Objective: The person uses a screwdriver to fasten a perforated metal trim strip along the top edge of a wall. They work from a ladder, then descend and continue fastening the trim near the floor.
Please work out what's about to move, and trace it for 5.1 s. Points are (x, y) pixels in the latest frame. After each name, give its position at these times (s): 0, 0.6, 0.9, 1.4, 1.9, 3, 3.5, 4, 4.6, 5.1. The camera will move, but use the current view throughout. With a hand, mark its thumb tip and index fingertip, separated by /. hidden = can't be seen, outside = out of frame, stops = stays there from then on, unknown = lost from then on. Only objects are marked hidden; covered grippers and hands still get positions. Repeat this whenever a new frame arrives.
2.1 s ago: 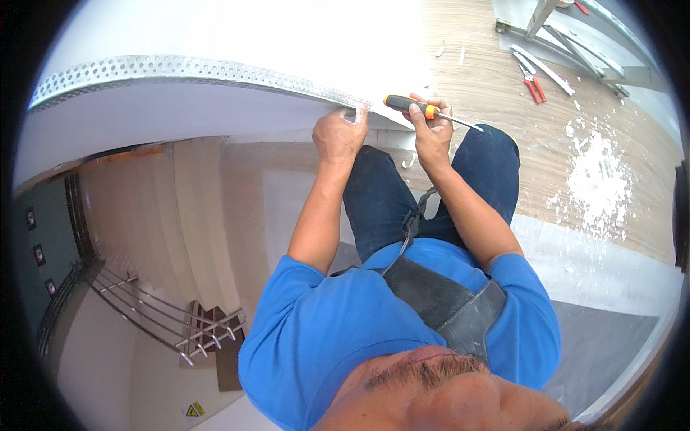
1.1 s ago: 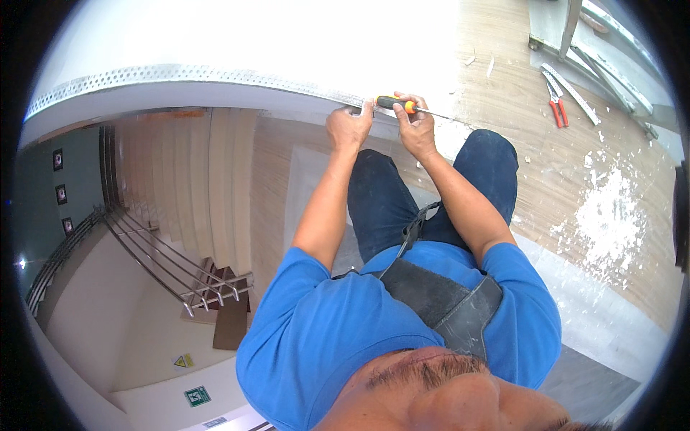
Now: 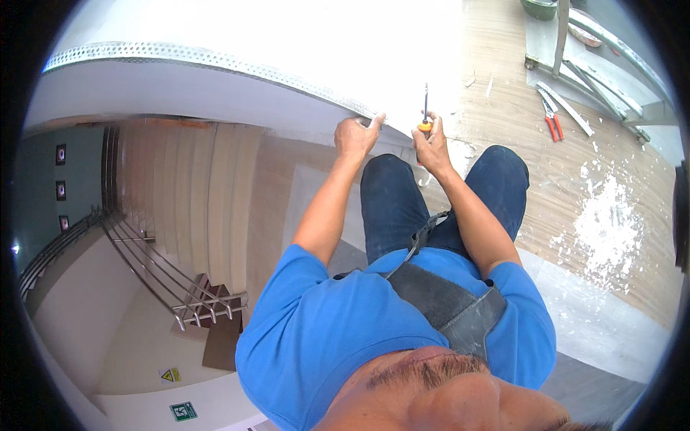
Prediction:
orange and black screwdriver: (425, 124) (400, 137) (380, 135) (372, 142) (408, 120) (400, 118) (410, 120) (424, 149) (432, 142) (415, 142)
left hand: (384, 118)/(368, 131) (340, 124)/(355, 108) (331, 126)/(350, 107) (340, 135)/(355, 117) (345, 133)/(364, 118) (338, 128)/(352, 115) (336, 128)/(349, 115) (344, 138)/(340, 130) (310, 98)/(297, 109) (314, 82)/(300, 95)
right hand: (418, 129)/(424, 114) (383, 134)/(390, 121) (365, 137)/(375, 117) (357, 146)/(368, 122) (413, 112)/(411, 108) (388, 114)/(395, 111) (403, 114)/(412, 110) (426, 135)/(424, 138) (421, 137)/(424, 138) (401, 137)/(406, 141)

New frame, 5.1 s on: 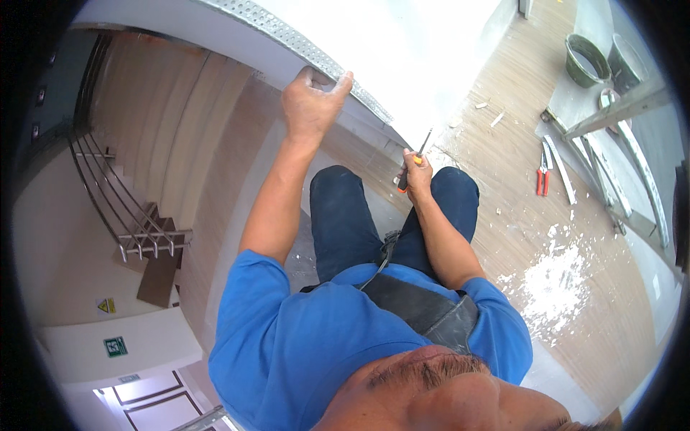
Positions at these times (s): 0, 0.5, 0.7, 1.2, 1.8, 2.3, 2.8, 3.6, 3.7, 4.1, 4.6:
orange and black screwdriver: (416, 161) (407, 119) (400, 114) (386, 105) (366, 99) (368, 98) (386, 121) (404, 119) (404, 127) (404, 135) (390, 148)
left hand: (350, 77)/(327, 83) (335, 83)/(317, 86) (332, 83)/(314, 87) (318, 81)/(301, 89) (297, 81)/(282, 82) (302, 75)/(288, 79) (319, 86)/(304, 96) (374, 125)/(366, 127) (374, 130)/(365, 131) (368, 130)/(360, 135) (377, 130)/(371, 133)
right hand: (404, 151)/(407, 155) (386, 118)/(394, 120) (381, 118)/(392, 117) (368, 111)/(383, 111) (347, 105)/(360, 108) (351, 102)/(361, 106) (365, 117)/(377, 124) (381, 119)/(392, 123) (387, 123)/(394, 125) (392, 133)/(405, 123) (379, 144)/(386, 136)

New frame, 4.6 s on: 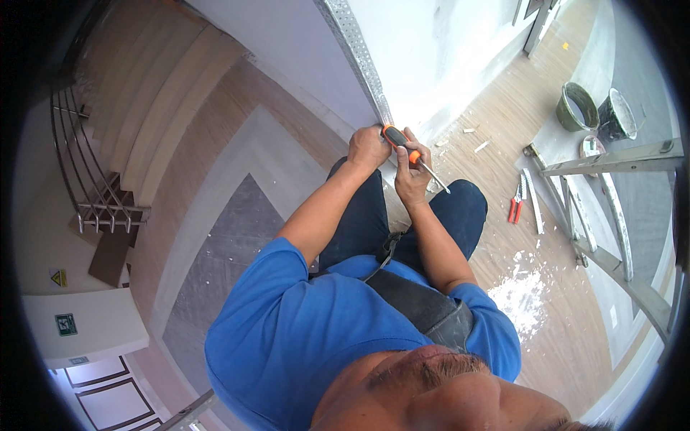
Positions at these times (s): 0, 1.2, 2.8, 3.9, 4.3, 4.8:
orange and black screwdriver: (413, 156) (410, 150) (440, 174) (411, 190) (427, 177) (428, 178)
left hand: (395, 135)/(386, 137) (381, 146)/(371, 149) (407, 140)/(386, 137) (389, 179)/(394, 193) (407, 183)/(407, 186) (412, 184)/(411, 184)
right hand: (402, 151)/(411, 144) (392, 142)/(409, 126) (429, 175)/(436, 166) (392, 189)/(395, 199) (411, 175)/(414, 187) (417, 177)/(418, 175)

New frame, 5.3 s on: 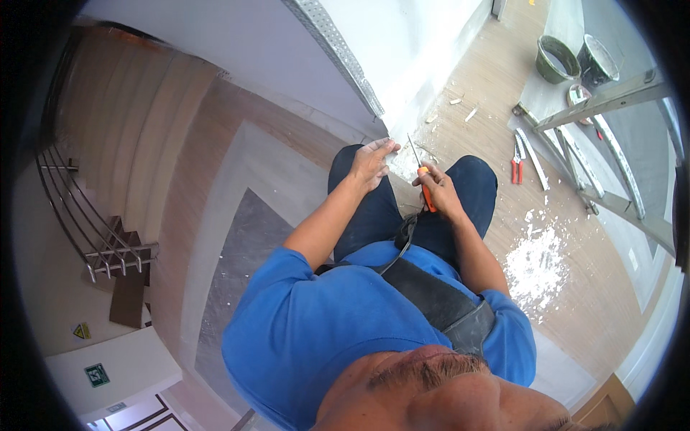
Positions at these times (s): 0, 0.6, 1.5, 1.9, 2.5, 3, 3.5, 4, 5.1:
orange and black screwdriver: (423, 172) (409, 175) (419, 158) (410, 152) (410, 148) (415, 144) (415, 145) (415, 143) (406, 127)
left hand: (391, 142)/(393, 143) (378, 136)/(381, 136) (376, 112)/(378, 114) (371, 111)/(374, 112) (374, 113)/(378, 113) (377, 112)/(382, 113) (378, 114)/(383, 115) (377, 112)/(382, 112) (371, 108)/(376, 109)
right hand: (418, 175)/(420, 165) (405, 184)/(408, 168) (414, 167)/(420, 150) (410, 165)/(417, 147) (415, 162)/(419, 146) (419, 159)/(423, 142) (420, 161)/(422, 142) (420, 160)/(422, 140) (412, 140)/(412, 125)

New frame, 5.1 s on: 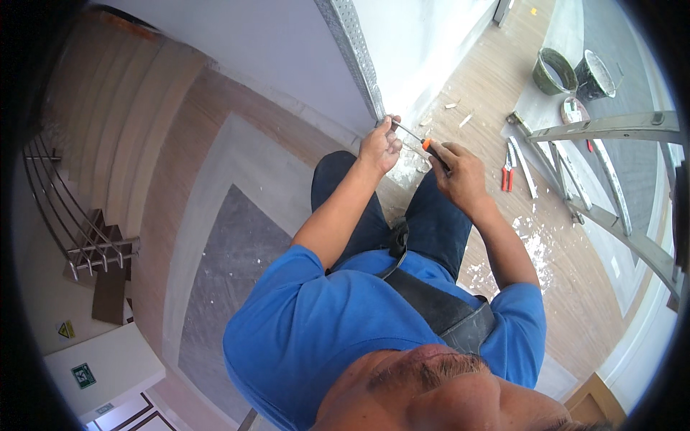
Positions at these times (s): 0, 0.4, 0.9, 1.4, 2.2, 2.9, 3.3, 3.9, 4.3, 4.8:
left hand: (386, 117)/(390, 118) (388, 120)/(393, 120) (406, 120)/(413, 121) (407, 117)/(413, 119) (398, 123)/(404, 125) (402, 112)/(409, 116) (406, 122)/(412, 124) (395, 123)/(387, 137) (396, 111)/(369, 119) (403, 111)/(378, 121)
right hand: (433, 159)/(434, 142) (431, 154)/(429, 156) (445, 138)/(435, 141) (443, 150)/(444, 136) (431, 159)/(438, 138) (438, 149)/(438, 147) (438, 156)/(441, 140) (445, 147)/(440, 148) (444, 155)/(439, 155) (445, 156)/(451, 143)

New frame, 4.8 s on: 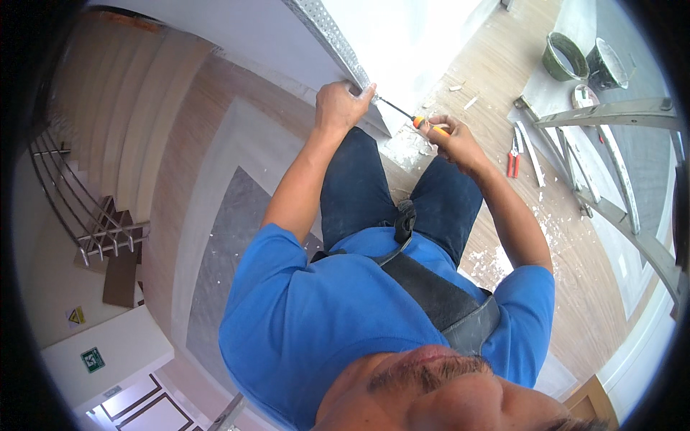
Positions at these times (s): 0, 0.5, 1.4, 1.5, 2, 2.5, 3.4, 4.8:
orange and black screwdriver: (418, 122) (415, 119) (417, 116) (418, 116) (412, 122) (398, 108) (424, 119) (405, 110)
left hand: (379, 87)/(356, 99) (374, 85)/(354, 94) (375, 78)/(357, 86) (376, 82)/(358, 89) (370, 87)/(357, 92) (360, 73)/(343, 84) (386, 78)/(371, 84) (365, 77)/(355, 80)
right hand: (426, 133)/(434, 121) (422, 130)/(425, 122) (423, 131)/(427, 117) (426, 133)/(431, 114) (420, 133)/(422, 121) (408, 124)/(412, 108) (434, 113)/(430, 117) (410, 118)/(411, 111)

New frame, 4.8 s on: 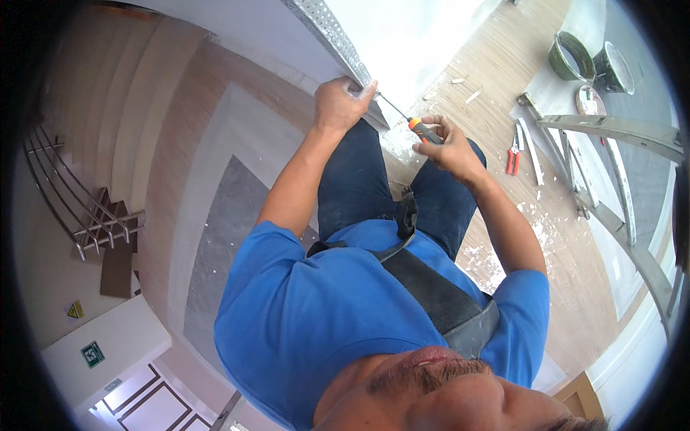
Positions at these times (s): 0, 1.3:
left hand: (374, 85)/(363, 87) (383, 95)/(360, 103)
right hand: (420, 135)/(421, 125) (421, 149)/(424, 130)

